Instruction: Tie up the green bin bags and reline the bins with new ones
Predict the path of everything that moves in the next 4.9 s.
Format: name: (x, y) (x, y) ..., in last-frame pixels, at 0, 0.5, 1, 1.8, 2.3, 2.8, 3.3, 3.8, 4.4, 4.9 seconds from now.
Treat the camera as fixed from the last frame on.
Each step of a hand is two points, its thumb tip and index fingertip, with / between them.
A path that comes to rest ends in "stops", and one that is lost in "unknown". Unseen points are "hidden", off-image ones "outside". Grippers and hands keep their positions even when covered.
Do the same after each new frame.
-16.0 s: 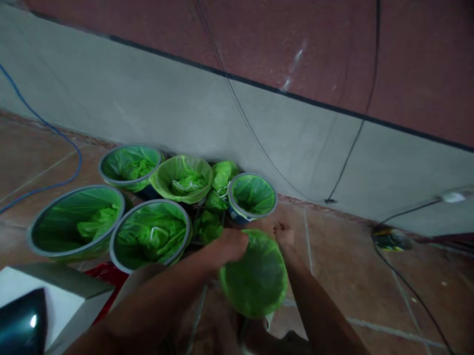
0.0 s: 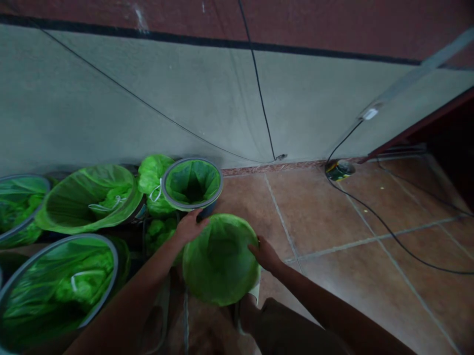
small white bin with green liner: (221, 259) (221, 262) (223, 258) (225, 263) (219, 268) (220, 269) (217, 264) (218, 268) (236, 238) (248, 218)
left hand: (207, 218)/(203, 209) (215, 221)/(216, 221) (211, 227)/(211, 214) (216, 223)/(216, 223) (210, 218)/(205, 209) (216, 227)/(217, 224) (214, 224)/(209, 209) (216, 224)/(217, 223) (205, 222)/(199, 213) (226, 219)/(225, 218)
right hand: (251, 242)/(254, 235) (225, 220)/(223, 221) (245, 227)/(242, 225) (233, 222)/(230, 222) (252, 253)/(259, 239) (230, 228)/(228, 227) (248, 247)/(253, 236) (228, 223)/(226, 226) (264, 223)/(263, 221) (263, 237)/(263, 238)

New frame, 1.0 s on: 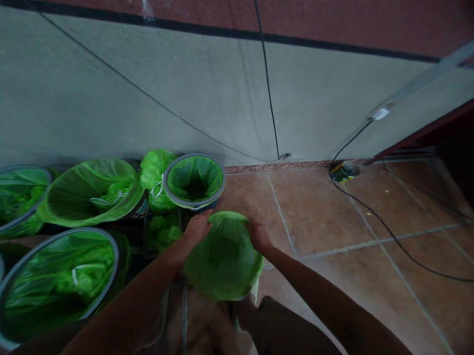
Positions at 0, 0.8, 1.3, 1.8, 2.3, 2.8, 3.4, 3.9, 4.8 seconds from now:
small white bin with green liner: (224, 256) (226, 262) (220, 267) (221, 268) (218, 262) (218, 267) (238, 237) (250, 217) (249, 184)
left hand: (212, 226)/(213, 212) (218, 221)/(218, 221) (213, 216)/(208, 207) (218, 225)/(219, 222) (216, 223)/(211, 207) (218, 222)/(219, 221) (207, 220)/(201, 211) (229, 218)/(228, 217) (205, 216)/(200, 219)
right hand: (247, 227)/(244, 224) (235, 221)/(232, 221) (254, 253)/(261, 239) (232, 227)/(230, 226) (250, 247)/(254, 236) (230, 222)/(228, 225) (267, 224)/(266, 221) (266, 238)/(265, 238) (257, 200)/(258, 202)

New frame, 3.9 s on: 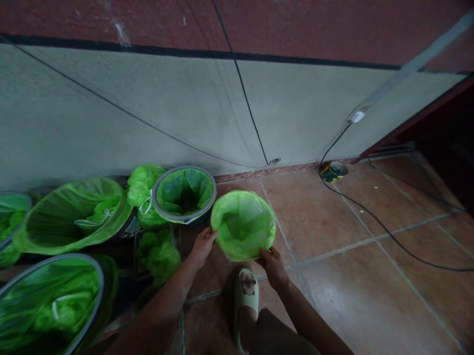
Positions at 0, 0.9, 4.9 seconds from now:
small white bin with green liner: (243, 227) (240, 193) (240, 193)
green drawstring bag with rubbish: (73, 214) (73, 214) (187, 302)
dark round bin: (84, 228) (84, 228) (187, 335)
left hand: (220, 230)/(220, 229) (195, 230)/(191, 233) unknown
right hand: (259, 247)/(260, 247) (249, 208)/(250, 210) (237, 291)/(237, 297)

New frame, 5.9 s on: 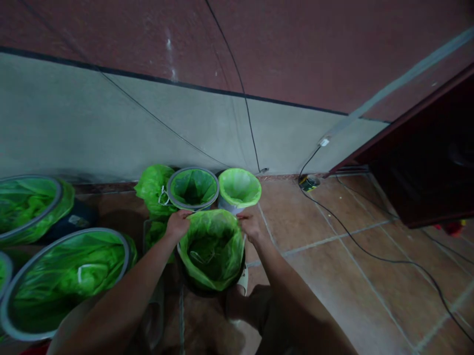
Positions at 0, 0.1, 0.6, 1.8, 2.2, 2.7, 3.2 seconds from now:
green drawstring bag with rubbish: (212, 248) (213, 251) (210, 257) (218, 256) (219, 245) (223, 254) (219, 251)
left hand: (187, 223)/(192, 214) (182, 225)/(189, 220) (184, 243)/(180, 241) (191, 251)/(191, 252) (178, 217)/(180, 215) (207, 249)/(189, 236) (196, 263)/(193, 265)

